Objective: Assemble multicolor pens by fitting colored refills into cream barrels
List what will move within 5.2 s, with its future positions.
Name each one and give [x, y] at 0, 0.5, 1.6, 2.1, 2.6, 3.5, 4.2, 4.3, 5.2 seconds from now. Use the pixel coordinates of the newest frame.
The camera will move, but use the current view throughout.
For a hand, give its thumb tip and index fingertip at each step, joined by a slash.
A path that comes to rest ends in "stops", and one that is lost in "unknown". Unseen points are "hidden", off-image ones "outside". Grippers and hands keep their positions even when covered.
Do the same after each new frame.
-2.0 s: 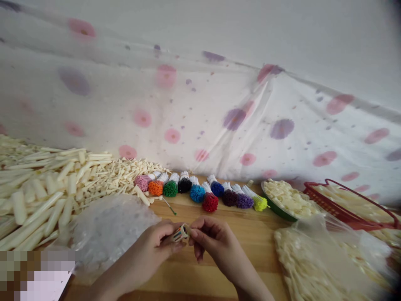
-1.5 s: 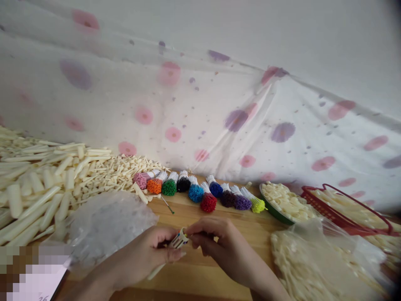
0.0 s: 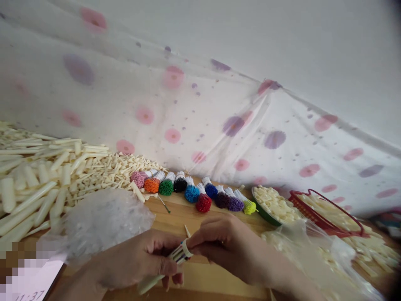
cream pen barrel with colored refills: [172, 259] [175, 252] [180, 255] [180, 253] [182, 246] [183, 247] [177, 238] stops
left hand: [188, 271]/[189, 276] [185, 265]/[191, 266] [189, 258]/[185, 260] [186, 255]/[184, 258] [185, 247]/[183, 255] [184, 249]/[182, 257] [179, 239]/[176, 249] [178, 239]/[175, 248] [178, 238]/[175, 244]
right hand: [193, 250]/[182, 258] [192, 243]/[186, 256] [196, 252]/[191, 256] [192, 248]/[191, 253] [195, 243]/[190, 249] [196, 248]/[192, 254] [182, 238]/[187, 243] [183, 237]/[187, 241] [188, 240]/[188, 235]

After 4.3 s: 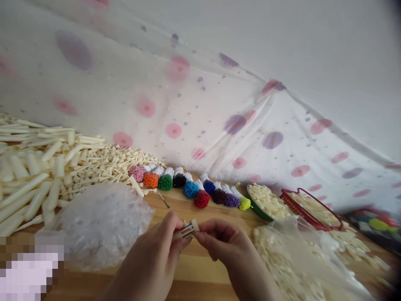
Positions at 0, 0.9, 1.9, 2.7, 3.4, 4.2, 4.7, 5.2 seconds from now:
cream pen barrel with colored refills: [184, 232] [183, 231] [184, 233] [176, 228] [159, 259] [161, 261] [157, 261] [161, 265]
cream pen end plug with stem: [187, 227] [187, 227] [187, 227] [187, 227] [190, 228] [203, 237] [191, 265] [186, 262]
left hand: [184, 234]/[182, 243] [183, 234]/[182, 239] [188, 235]/[186, 236] [186, 214]/[190, 208] [168, 250]/[169, 241] [161, 261]/[169, 252] [158, 263]/[164, 253] [158, 266]/[165, 256]
right hand: [192, 232]/[193, 236] [195, 235]/[194, 230] [197, 239]/[193, 234] [218, 208]/[213, 207] [190, 229]/[191, 230] [205, 246]/[204, 222] [199, 275]/[192, 264] unknown

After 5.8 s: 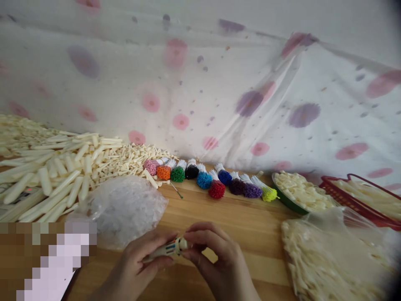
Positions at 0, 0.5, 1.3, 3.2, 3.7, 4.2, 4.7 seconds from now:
cream pen barrel with colored refills: [167, 249] [171, 251] [171, 252] [176, 279] stops
cream pen end plug with stem: [182, 244] [186, 244] [190, 240] hidden hidden [255, 257] [236, 254]
left hand: [170, 257]/[179, 238] [172, 259]/[181, 244] [175, 255]/[181, 238] [177, 279]/[188, 273] [174, 282]/[182, 266] [168, 278]/[179, 259] [171, 280]/[179, 271]
right hand: [185, 249]/[182, 245] [189, 241]/[186, 242] [196, 231]/[197, 243] unknown

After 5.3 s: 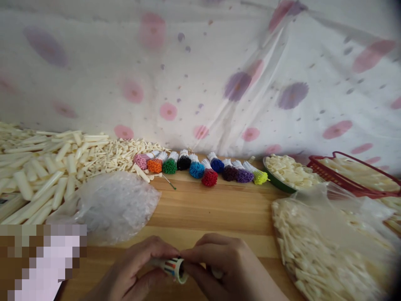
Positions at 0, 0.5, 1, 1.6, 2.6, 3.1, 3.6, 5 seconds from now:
cream pen barrel with colored refills: [171, 268] [172, 272] [174, 271] [175, 270] [163, 268] [160, 253] [162, 257] [166, 245]
cream pen end plug with stem: [216, 272] [219, 277] hidden hidden hidden hidden [168, 268] [181, 234]
left hand: [163, 270]/[177, 255] [165, 271]/[176, 258] [166, 269]/[174, 257] [169, 270]/[179, 262] [160, 273]/[170, 257] [161, 255]/[166, 244] [163, 260]/[169, 248] [168, 250]/[176, 235]
right hand: [191, 264]/[171, 264] [188, 265]/[171, 267] [190, 263]/[176, 272] [193, 262]/[182, 275] unknown

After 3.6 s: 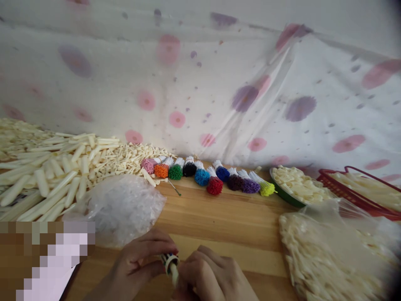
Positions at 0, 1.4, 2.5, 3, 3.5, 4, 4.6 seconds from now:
cream pen barrel with colored refills: [169, 262] [172, 251] [172, 253] [173, 252] [173, 248] stops
cream pen end plug with stem: [175, 273] [187, 241] [186, 242] [186, 240] [185, 239] [188, 239] [184, 237]
left hand: [169, 266]/[176, 254] [174, 256]/[181, 242] [176, 261]/[180, 247] [178, 260]/[181, 248] [176, 253]/[179, 246] stops
right hand: [177, 280]/[181, 285] [194, 236]/[195, 245] [188, 243]/[190, 251] [185, 235]/[194, 253] [185, 228]/[194, 248] [186, 229]/[191, 243] [189, 235]/[188, 244]

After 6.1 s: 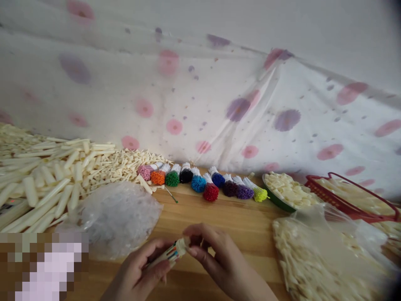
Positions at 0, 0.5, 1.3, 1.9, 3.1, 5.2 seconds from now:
cream pen barrel with colored refills: [169, 253] [153, 241] [79, 243] [94, 271] [115, 257] [120, 248]
cream pen end plug with stem: [185, 242] [166, 227] [89, 220] [114, 226] [125, 224] [133, 219]
left hand: [171, 256]/[177, 247] [161, 241]/[164, 240] [86, 248]/[95, 243] [103, 253]/[120, 252] [119, 237]/[130, 235] [122, 219]/[140, 229]
right hand: [190, 245]/[185, 242] [166, 226]/[173, 231] [87, 216]/[101, 241] [107, 227]/[108, 250] [200, 222]/[212, 238] [227, 181]/[232, 183]

